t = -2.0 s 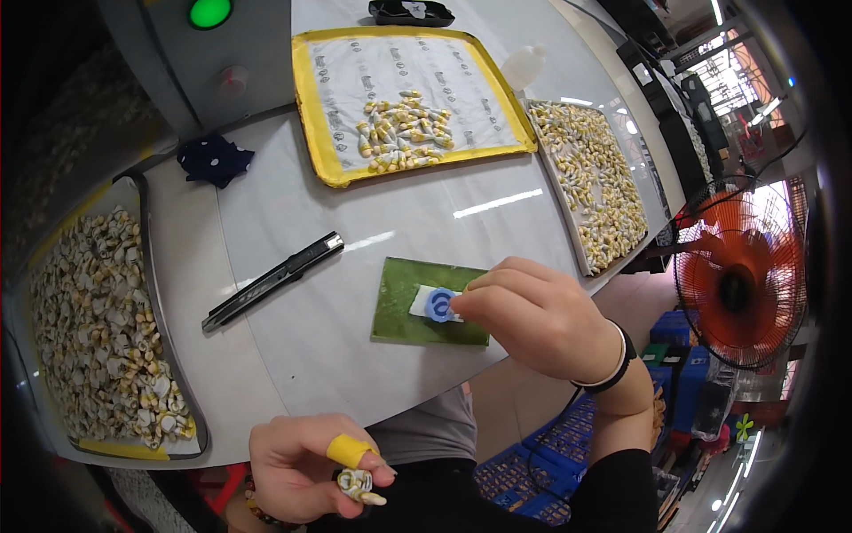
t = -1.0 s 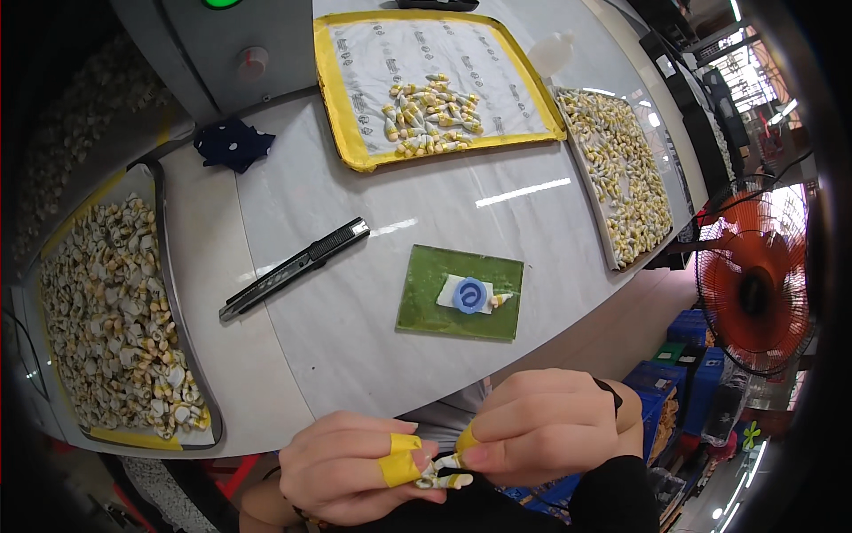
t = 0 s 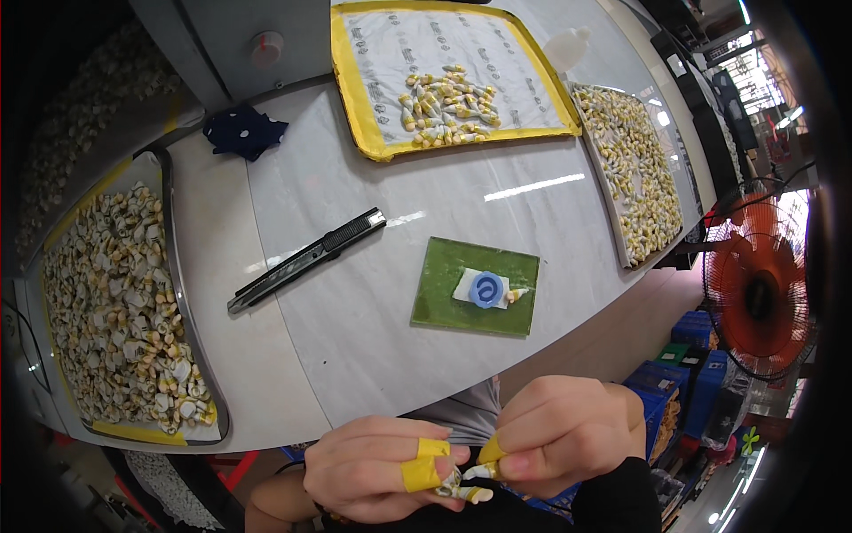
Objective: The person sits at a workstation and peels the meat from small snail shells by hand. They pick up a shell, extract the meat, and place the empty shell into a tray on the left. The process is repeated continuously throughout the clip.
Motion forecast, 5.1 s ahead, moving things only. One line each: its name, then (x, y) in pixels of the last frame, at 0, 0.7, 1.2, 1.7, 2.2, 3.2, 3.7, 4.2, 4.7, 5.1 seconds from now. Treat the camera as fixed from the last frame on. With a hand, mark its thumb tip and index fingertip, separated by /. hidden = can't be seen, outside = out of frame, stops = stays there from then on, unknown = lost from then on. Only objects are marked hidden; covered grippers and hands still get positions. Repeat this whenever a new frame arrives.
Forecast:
white and yellow figurine torso: (449, 482) (465, 477) (452, 463) (440, 466) (448, 470) (108, 343) hidden hidden hidden hidden
small white and yellow figurine limb: (482, 470) (479, 467) (471, 455) (450, 486) (464, 489) hidden hidden hidden hidden hidden
white and yellow figurine torso: hidden hidden hidden hidden hidden hidden hidden hidden (351, 417) (329, 457)
left hand: (463, 496)/(456, 459) (457, 477)/(454, 467) (466, 466)/(445, 443) (440, 485)/(440, 441) (453, 488)/(447, 462) (116, 375)/(96, 329) (63, 196)/(49, 184) (373, 519)/(377, 517) (324, 423)/(383, 377) (300, 496)/(379, 451)
right hand: (478, 462)/(511, 462) (481, 463)/(502, 461) (470, 454)/(492, 451) (475, 462)/(468, 455) (464, 486)/(464, 467) (520, 474)/(536, 419) (594, 379)/(596, 360) (505, 128)/(500, 122) (475, 108)/(467, 104) (550, 234)/(539, 222)

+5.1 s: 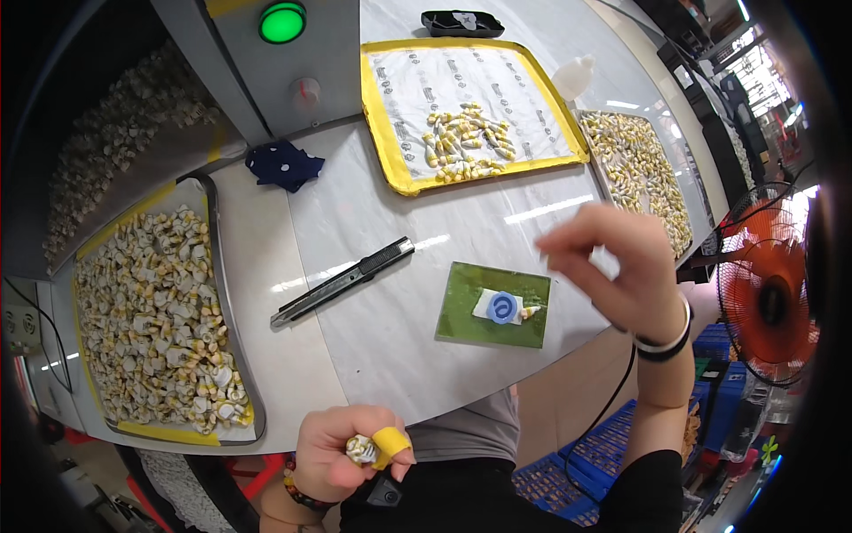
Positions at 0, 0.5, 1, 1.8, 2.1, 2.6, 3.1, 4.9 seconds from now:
white and yellow figurine torso: (361, 449) (393, 453) (413, 440) (453, 465) (452, 463) (428, 462) (405, 469) (457, 467)
small white and yellow figurine limb: hidden (518, 310) hidden hidden hidden hidden (398, 476) (481, 476)
left hand: (334, 481)/(405, 446) (380, 496)/(408, 429) (399, 462)/(423, 420) (431, 449)/(468, 459) (428, 449)/(465, 454) (416, 479)/(444, 442) (392, 490)/(420, 443) (470, 480)/(464, 445)
right hand: (557, 256)/(546, 246) (538, 313)/(539, 307) (533, 322)/(520, 313) (482, 446)/(478, 426) (476, 442)/(467, 427) (704, 231)/(704, 227) (634, 209)/(634, 202) (487, 454)/(498, 447)

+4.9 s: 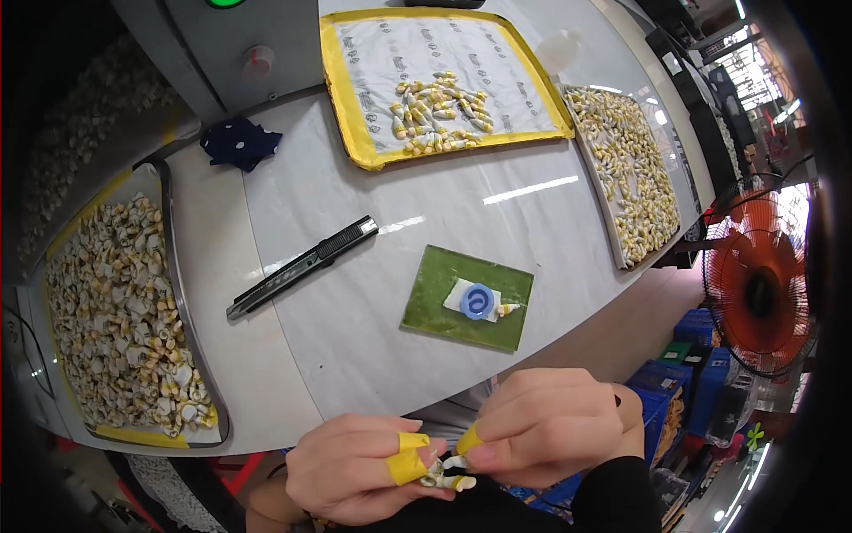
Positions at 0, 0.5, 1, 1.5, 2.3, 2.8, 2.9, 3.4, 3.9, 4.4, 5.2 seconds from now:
white and yellow figurine torso: (433, 473) (439, 477) (430, 472) (423, 470) (304, 510) hidden hidden hidden hidden hidden hidden
small white and yellow figurine limb: (459, 482) (462, 484) (445, 489) (421, 478) (314, 524) hidden hidden hidden hidden hidden hidden
small white and yellow figurine limb: (455, 462) (450, 465) (445, 467) (439, 490) (319, 511) hidden hidden hidden hidden hidden hidden
white and yellow figurine torso: hidden hidden hidden hidden hidden hidden hidden outside (349, 513) (391, 450) (380, 462)
small white and yellow figurine limb: hidden hidden hidden hidden hidden hidden hidden hidden hidden (401, 235) (459, 280)
left hand: (448, 485)/(438, 451) (442, 476)/(434, 468) (438, 470)/(424, 436) (430, 487)/(430, 458) (303, 506)/(286, 469) (158, 112)/(157, 76) (167, 101)/(168, 71) outside (397, 466)/(409, 444) (353, 471)/(407, 422) (361, 488)/(402, 434)
right hand: (464, 460)/(476, 454) (444, 458)/(472, 459) (451, 465)/(452, 460) (453, 477)/(444, 464) (516, 470)/(517, 430) (581, 417)/(588, 388) (597, 395)/(604, 374) (537, 158)/(537, 140) (493, 119)/(492, 113) (487, 192)/(476, 175) (520, 246)/(506, 242)

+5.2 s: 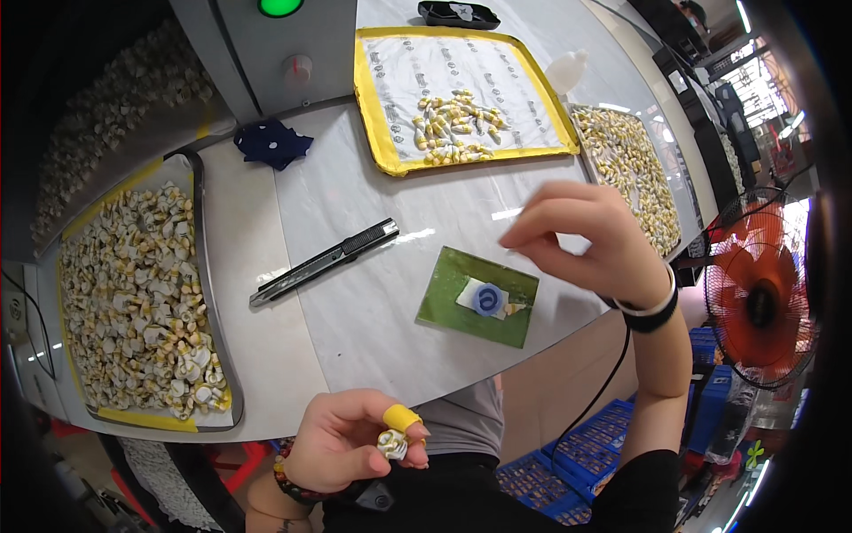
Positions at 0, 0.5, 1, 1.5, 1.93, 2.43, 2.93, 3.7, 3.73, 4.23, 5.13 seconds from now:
white and yellow figurine torso: (391, 445) (417, 440) (430, 434) (454, 437) (457, 438) (386, 431) (400, 435) (387, 435) (388, 435) (423, 453) (447, 466)
small white and yellow figurine limb: (471, 279) (501, 305) hidden hidden hidden (386, 437) (408, 441) (400, 443) (401, 443) (448, 462) (468, 477)
small white and yellow figurine limb: hidden hidden hidden hidden hidden hidden (623, 218) (565, 316) (561, 322) (475, 419) (460, 453)
left hand: (373, 469)/(413, 420) (392, 459)/(430, 414) (407, 428)/(444, 427) (431, 426)/(456, 436) (440, 423)/(461, 428) (360, 442)/(397, 409) (386, 455)/(412, 411) (378, 459)/(398, 414) (379, 459)/(397, 413) (435, 467)/(434, 425) (445, 463)/(452, 450)
right hand: (527, 249)/(515, 244) (530, 313)/(514, 295) (523, 346)/(515, 329) (486, 419)/(482, 404) (479, 416)/(474, 405) (646, 216)/(645, 204) (628, 223)/(628, 212) (525, 320)/(514, 302) (523, 322)/(512, 303) (490, 414)/(490, 403) (459, 453)/(481, 453)

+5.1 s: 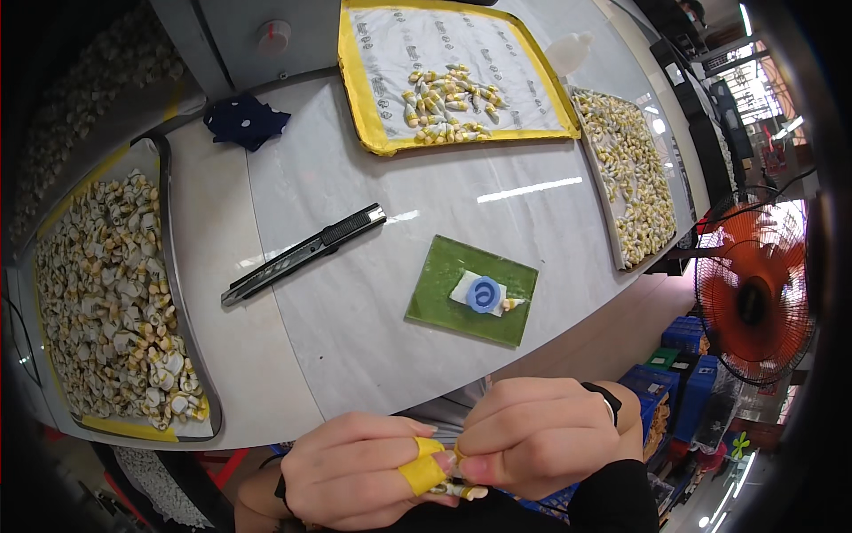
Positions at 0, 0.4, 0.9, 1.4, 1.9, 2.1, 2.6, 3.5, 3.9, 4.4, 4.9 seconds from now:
white and yellow figurine torso: (443, 480) (433, 469) (415, 466) (420, 473) (429, 478) (433, 475) (433, 473) (210, 449) hidden hidden hidden
small white and yellow figurine limb: (467, 492) (447, 490) (403, 478) (406, 485) (416, 491) (419, 487) (421, 482) hidden hidden hidden hidden
small white and yellow figurine limb: (457, 465) (455, 468) (426, 485) (431, 492) (441, 499) (444, 495) (445, 493) hidden hidden hidden hidden
left hand: (440, 473)/(449, 465) (455, 476)/(445, 437) (419, 485)/(425, 440) (422, 493)/(432, 450) (432, 498)/(449, 456) (436, 499)/(453, 454) (435, 496)/(454, 456) (221, 451)/(188, 420) (80, 145)/(71, 127) (53, 138)/(47, 128) (401, 530)/(416, 486)
right hand: (455, 464)/(480, 464) (462, 469)/(470, 467) (446, 476)/(447, 472) (452, 477)/(446, 479) (469, 476)/(451, 480) (470, 474)/(457, 481) (474, 487)/(461, 480) (492, 476)/(477, 451) (554, 429)/(546, 403) (606, 269)/(610, 251) (498, 125)/(492, 113)

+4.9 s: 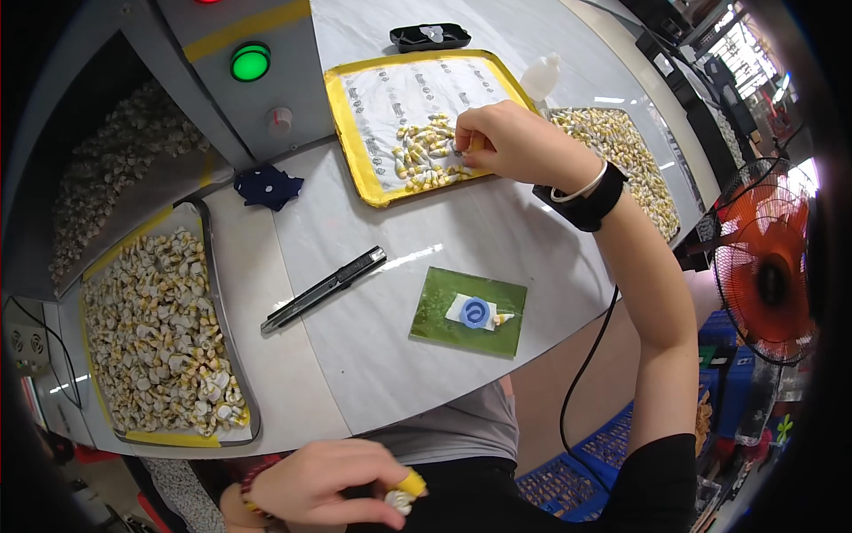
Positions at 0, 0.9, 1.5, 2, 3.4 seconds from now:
white and yellow figurine torso: (399, 501) (384, 429) (421, 432) (428, 448) (376, 462)
small white and yellow figurine limb: hidden hidden (426, 423) hidden (393, 473)
left hand: (402, 524)/(418, 485) (361, 447)/(391, 410) (395, 427)/(421, 428) (408, 431)/(432, 440) (378, 486)/(386, 436)
right hand: (473, 158)/(468, 147) (509, 338)/(490, 320) (460, 419)/(447, 403) (442, 430)/(444, 414) (623, 190)/(626, 185)

